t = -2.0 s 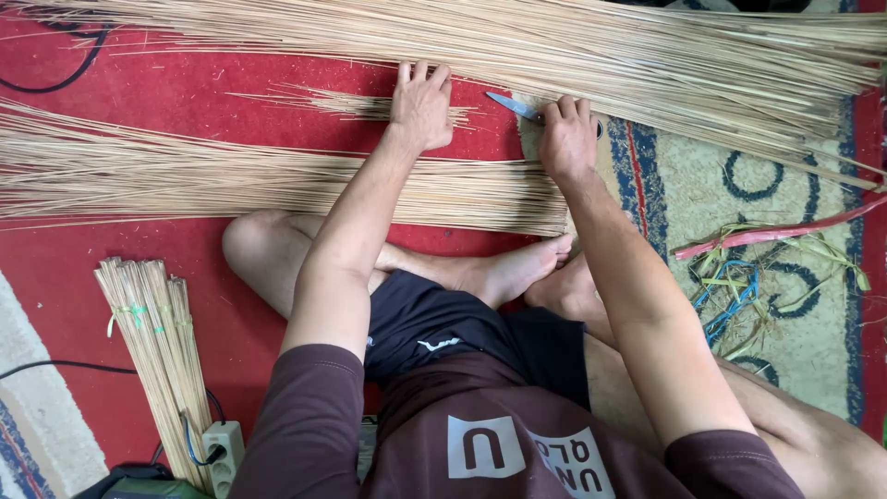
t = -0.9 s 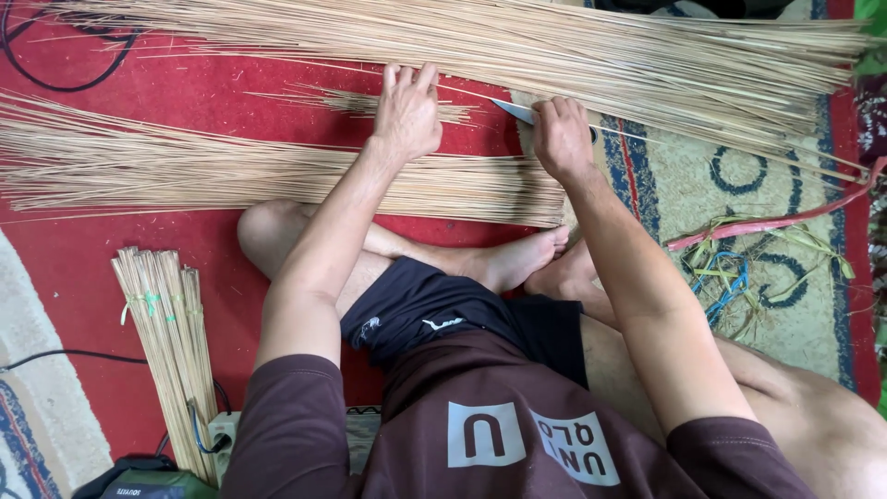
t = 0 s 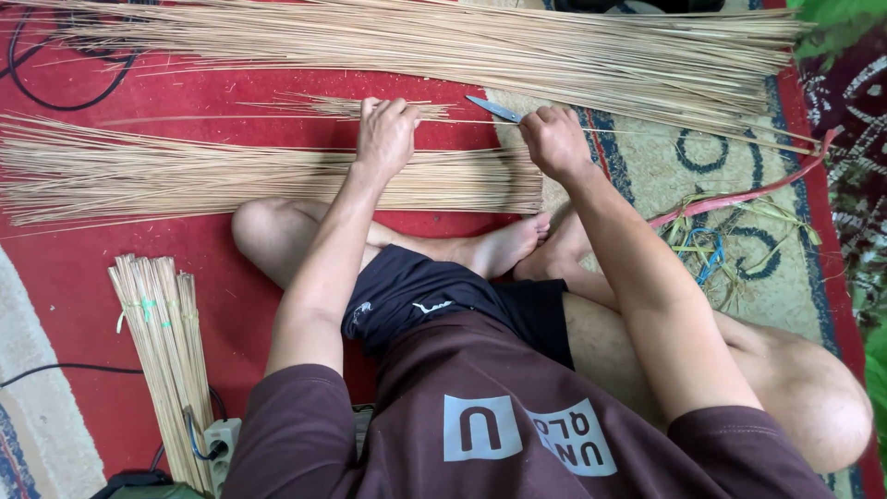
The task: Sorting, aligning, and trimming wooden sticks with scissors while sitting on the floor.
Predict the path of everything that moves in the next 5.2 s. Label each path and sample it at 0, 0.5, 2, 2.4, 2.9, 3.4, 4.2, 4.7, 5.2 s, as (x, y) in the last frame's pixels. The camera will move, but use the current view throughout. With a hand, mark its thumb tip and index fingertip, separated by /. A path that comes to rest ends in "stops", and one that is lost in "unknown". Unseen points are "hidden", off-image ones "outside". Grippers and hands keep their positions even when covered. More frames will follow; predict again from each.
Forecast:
long thin wooden sticks: (464, 122) (369, 116) (355, 133) (353, 127) (349, 132) (347, 135) (336, 127) (328, 134) (343, 148)
left hand: (415, 123)/(414, 120) (432, 124)/(438, 126) (410, 133)/(417, 128) (406, 131)/(413, 127) (404, 136)/(413, 130) (399, 141)/(409, 133) (428, 115)/(428, 115) (456, 123)/(467, 125) (459, 127)/(469, 136)
right hand: (518, 128)/(526, 125) (487, 132)/(492, 131) (544, 131)/(543, 129) (543, 130)/(538, 127) (542, 128)/(543, 127) (539, 129)/(538, 128) (555, 105)/(557, 101) (549, 114)/(564, 103) (545, 115)/(558, 105)

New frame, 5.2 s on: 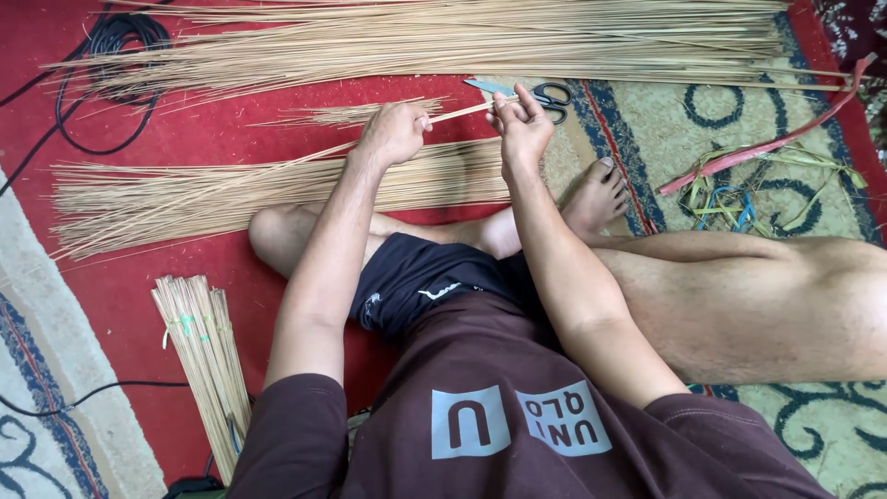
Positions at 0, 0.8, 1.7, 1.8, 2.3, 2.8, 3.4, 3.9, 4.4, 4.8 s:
long thin wooden sticks: (298, 161) (258, 143) (307, 116) (309, 122) (389, 133) (462, 130) (494, 134) (540, 158) (496, 139) (508, 168)
left hand: (413, 124)/(427, 132) (423, 126)/(433, 126) (442, 135)/(448, 132) (443, 128)/(443, 130) (450, 136)/(445, 138) (390, 137)/(400, 133) (394, 128)/(407, 125) (420, 133)/(426, 133) (376, 114)/(353, 101) (394, 113)/(396, 100)
right hand: (502, 99)/(518, 86) (468, 122)/(471, 125) (475, 138)/(479, 140) (487, 136)/(485, 138) (477, 143)/(482, 143) (536, 141)/(530, 145) (513, 142)/(510, 152) (461, 142)/(455, 153) (438, 112)/(435, 122) (459, 145)/(449, 155)

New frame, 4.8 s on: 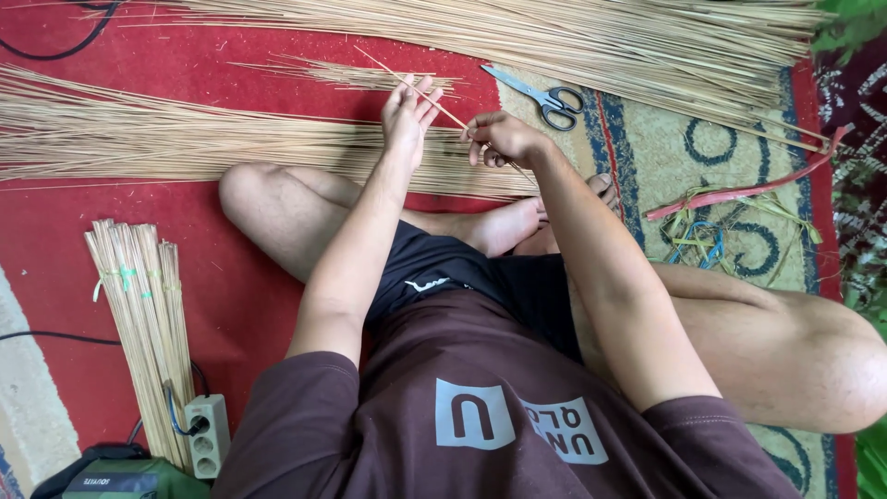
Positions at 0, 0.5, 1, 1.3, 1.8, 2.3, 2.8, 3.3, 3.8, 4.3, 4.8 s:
black-handled scissors: (541, 97) (541, 97) (536, 102) (498, 88) (436, 103) (422, 99) (423, 102) (427, 101) (500, 77) (495, 88) (493, 89)
long thin wooden sticks: (516, 166) (519, 188) (501, 192) (510, 201) (520, 209) (521, 209) (523, 209) (526, 210) (518, 199) (517, 187) (499, 141)
left hand: (409, 89)/(410, 75) (395, 97)/(399, 87) (398, 119)/(397, 107) (402, 120)/(399, 105) (405, 126)/(403, 110) (408, 126)/(405, 110) (408, 129)/(405, 114) (409, 130)/(406, 115) (401, 124)/(401, 114) (387, 110)/(390, 102) (326, 57)/(326, 47)
right hand: (473, 135)/(462, 143) (479, 149)/(469, 163) (563, 122)/(572, 113) (515, 124)/(537, 98) (445, 128)/(485, 112) (443, 129)/(479, 103) (444, 129)/(482, 108) (445, 127)/(477, 106) (531, 108)/(536, 97) (513, 101)/(528, 98) (462, 117)/(454, 129)

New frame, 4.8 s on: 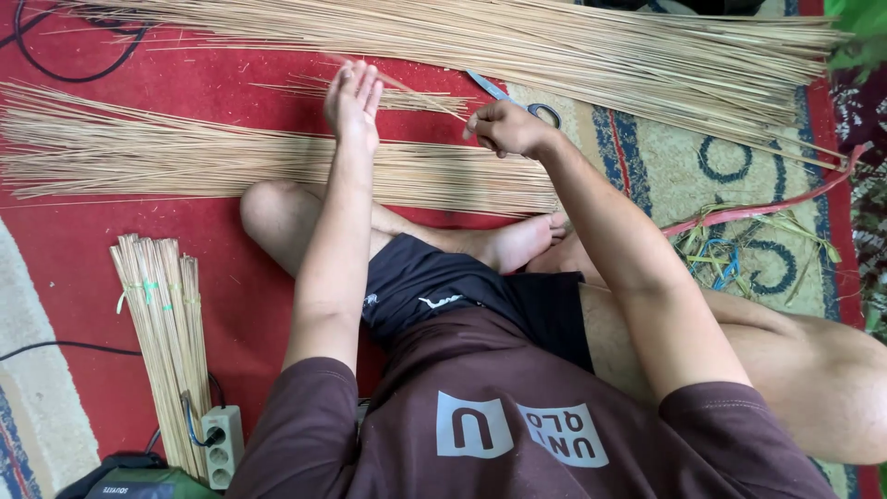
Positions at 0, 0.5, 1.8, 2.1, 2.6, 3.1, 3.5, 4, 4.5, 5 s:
long thin wooden sticks: (513, 152) (463, 134) (344, 116) (327, 113) (329, 114) (323, 113) (319, 120) (314, 131) (312, 119) (308, 124)
left hand: (346, 72)/(346, 63) (377, 94)/(384, 85) (365, 119)/(360, 103) (415, 128)/(412, 114) (378, 122)/(370, 106) (411, 118)/(409, 107) (438, 134)/(439, 138) (423, 142)/(431, 139) (419, 127)/(426, 128) (429, 136)/(431, 136)
right hand: (476, 129)/(469, 141) (472, 135)/(467, 152) (486, 141)/(482, 155) (461, 143)/(457, 156) (483, 139)/(477, 150) (493, 134)/(486, 139) (520, 134)/(513, 141) (537, 147)/(532, 147) (544, 144)/(542, 142) (545, 145)/(547, 139)

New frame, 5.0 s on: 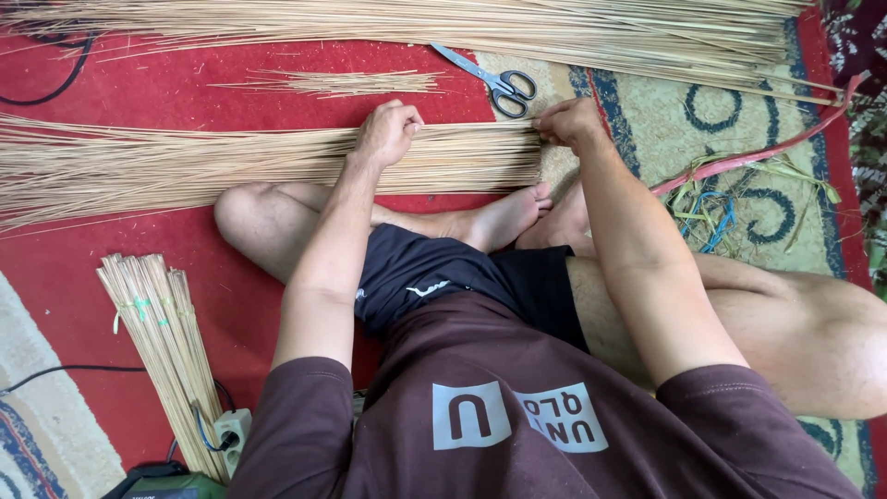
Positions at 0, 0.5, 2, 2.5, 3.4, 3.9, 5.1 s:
black-handled scissors: (492, 80) (492, 80) (492, 80) (492, 80) (470, 98) (460, 73) (460, 73)
left hand: (415, 129)/(416, 129) (414, 130)/(417, 130) (422, 144)/(431, 129) (424, 151)/(433, 137) (395, 151)/(386, 127) (398, 152)/(383, 129) (375, 147)/(372, 121)
right hand: (538, 123)/(540, 116) (537, 121)/(541, 116) (539, 114)/(545, 118) (538, 119)/(537, 119) (491, 107)/(502, 97) (469, 108)/(482, 82) (446, 117)/(454, 91)

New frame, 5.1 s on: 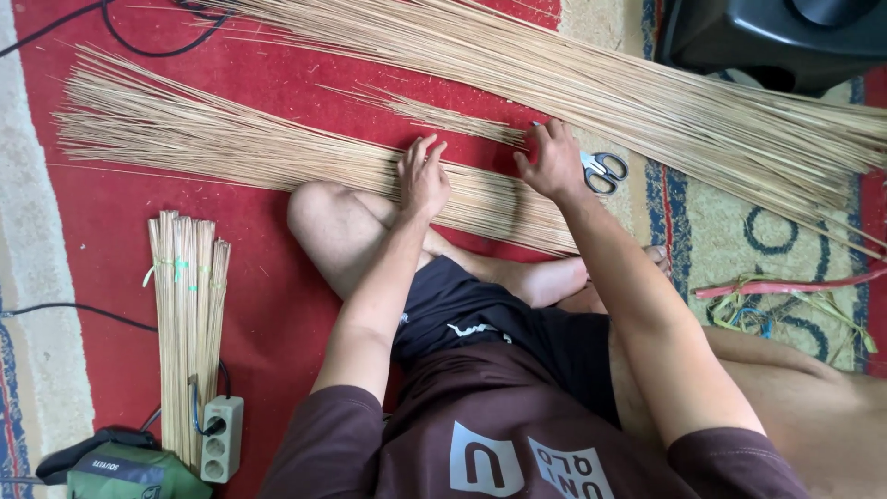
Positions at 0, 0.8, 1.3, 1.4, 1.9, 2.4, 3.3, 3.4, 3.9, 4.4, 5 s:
small pile of short stick offcuts: (446, 119) (440, 109) (436, 105) (435, 105) (417, 105) stops
left hand: (440, 168)/(445, 143) (392, 101)/(388, 82) (400, 120)/(393, 95) (400, 124)/(394, 105) (473, 139)/(475, 107) (477, 137)/(472, 107) (483, 135)/(475, 97) (483, 137)/(477, 96) (482, 136)/(476, 99) (482, 137)/(475, 98) (512, 110)/(525, 76)
right hand: (516, 158)/(530, 137) (544, 141)/(553, 129) (547, 147)/(559, 138) (542, 150)/(554, 140) (560, 170)/(563, 143) (545, 128)/(558, 111) (550, 95)/(551, 69) (547, 93)/(552, 67) (551, 91)/(551, 72) (554, 107)/(553, 78) (598, 116)/(578, 103)

